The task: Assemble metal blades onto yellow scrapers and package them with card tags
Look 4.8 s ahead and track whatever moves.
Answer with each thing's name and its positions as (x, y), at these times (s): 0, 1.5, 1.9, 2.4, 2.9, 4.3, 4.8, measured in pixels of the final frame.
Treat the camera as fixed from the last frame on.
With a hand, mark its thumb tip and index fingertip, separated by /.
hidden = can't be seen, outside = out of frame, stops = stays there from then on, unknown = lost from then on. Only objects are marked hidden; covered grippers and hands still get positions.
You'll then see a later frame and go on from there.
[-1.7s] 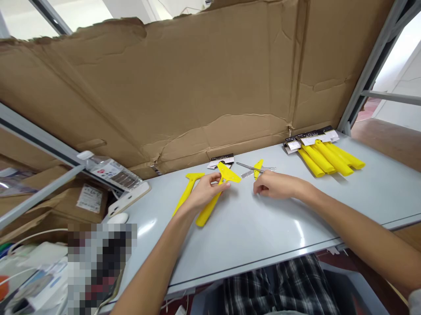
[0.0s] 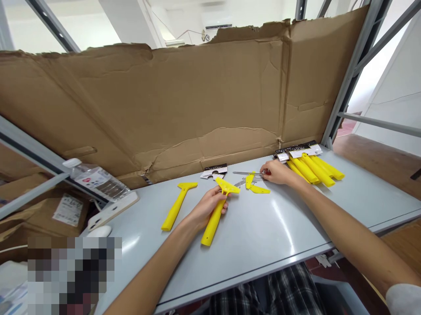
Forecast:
yellow scraper handle: (217, 211) (217, 210) (218, 210) (218, 210) (219, 209) (223, 217) (222, 215)
red-handled screwdriver: (253, 174) (253, 176) (264, 177) stops
right hand: (264, 175)/(261, 173) (259, 180)/(255, 180) (262, 178)/(258, 179) (262, 182)/(257, 177) (264, 182)/(258, 181) (239, 188)/(240, 184) (244, 181)/(243, 174)

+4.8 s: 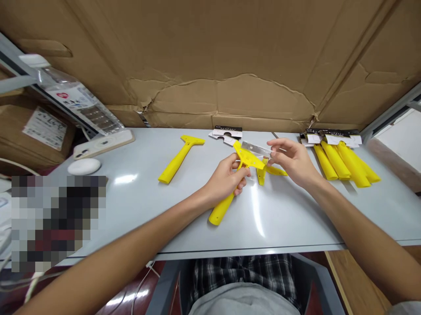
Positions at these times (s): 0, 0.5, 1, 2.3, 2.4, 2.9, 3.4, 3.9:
yellow scraper handle: (233, 186) (234, 197) (233, 196) (228, 192) (228, 192) (227, 196) (226, 200) (223, 203)
metal scraper blade: (257, 151) (267, 174) (256, 172) (246, 156) (245, 156) (246, 156) (245, 159) (244, 161)
left hand: (253, 171)/(250, 163) (262, 181)/(260, 180) (263, 173)/(257, 171) (255, 160)/(247, 165) (254, 160)/(247, 165) (255, 160)/(247, 165) (253, 161)/(246, 171) (247, 162)/(242, 174)
right hand: (269, 154)/(267, 146) (266, 162)/(267, 148) (259, 166)/(257, 159) (258, 167)/(259, 164) (257, 166)/(260, 166) (256, 170)/(259, 164) (254, 173)/(259, 169) (254, 170)/(256, 170)

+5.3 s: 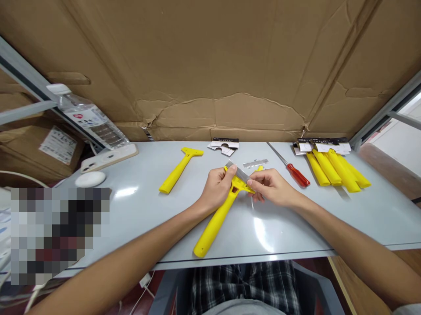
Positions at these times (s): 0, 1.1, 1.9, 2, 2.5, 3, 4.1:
yellow scraper handle: (221, 213) (222, 206) (218, 200) (218, 199) (218, 198) (219, 198) (220, 204)
metal scraper blade: (239, 172) (240, 167) (237, 163) (237, 163) (236, 163) (236, 162) (241, 168)
left hand: (239, 166)/(237, 188) (244, 171)/(242, 187) (239, 165)/(233, 179) (239, 165)/(233, 178) (236, 166)/(233, 176) (235, 164)/(233, 175) (241, 169)/(238, 183)
right hand: (245, 182)/(249, 193) (245, 177)/(248, 187) (268, 162)/(264, 163) (267, 164)/(263, 165) (257, 176)/(260, 169) (254, 183)/(261, 173) unknown

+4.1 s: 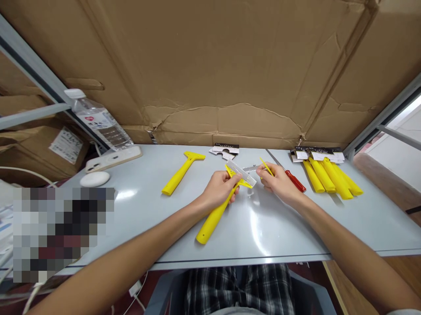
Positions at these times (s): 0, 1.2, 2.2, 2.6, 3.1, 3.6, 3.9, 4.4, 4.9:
metal scraper blade: (241, 173) (241, 177) (241, 177) (244, 179) (244, 178) (244, 178) (244, 179) (245, 179) (247, 183)
yellow clamp plate: hidden (256, 184) (255, 182) (263, 170) (266, 162) (265, 161) (256, 167) (250, 169) (245, 173)

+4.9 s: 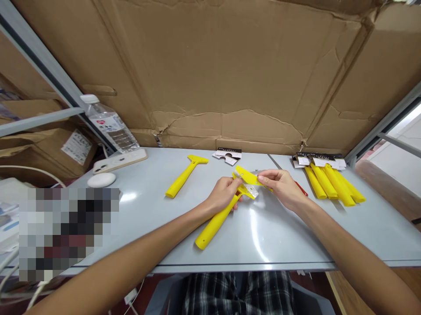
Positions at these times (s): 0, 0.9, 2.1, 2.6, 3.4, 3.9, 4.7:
metal scraper blade: (249, 187) (241, 174) (243, 174) (244, 176) (246, 177) (246, 178) hidden
yellow clamp plate: (248, 177) (242, 181) (243, 182) (242, 182) (242, 181) (242, 181) (248, 188)
left hand: (243, 179)/(242, 194) (241, 172)/(241, 191) (245, 179)/(243, 196) (246, 182)/(245, 193) (242, 181)/(241, 190) (242, 184)/(240, 191) (245, 193)/(244, 201)
right hand: (258, 178)/(256, 177) (250, 182)/(250, 182) (248, 184)/(243, 186) (247, 187)/(241, 187) (275, 170)/(269, 168) (273, 175)/(265, 173) (256, 179)/(249, 178)

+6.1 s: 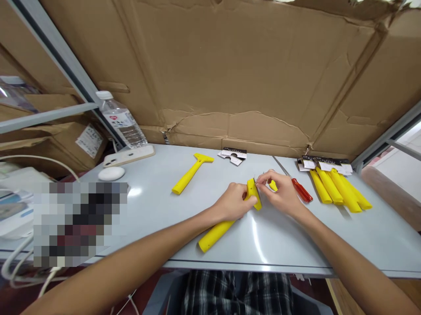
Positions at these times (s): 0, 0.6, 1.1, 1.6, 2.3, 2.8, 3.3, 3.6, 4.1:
yellow scraper handle: (228, 220) (228, 221) (227, 221) (227, 219) (227, 219) (227, 218) (225, 211) stops
yellow clamp plate: (254, 193) (253, 194) (253, 193) (252, 191) (252, 192) (252, 191) (249, 184) stops
left hand: (252, 199)/(248, 206) (253, 199)/(247, 207) (253, 197)/(248, 208) (250, 197)/(248, 206) (250, 197)/(248, 206) (250, 196)/(248, 203) (246, 190)/(245, 195) stops
right hand: (260, 184)/(259, 185) (256, 190)/(255, 192) (257, 190)/(253, 191) (257, 189)/(249, 187) (258, 189)/(249, 187) (260, 187)/(251, 181) (272, 179)/(266, 172) (271, 183)/(265, 175) (280, 180)/(271, 177)

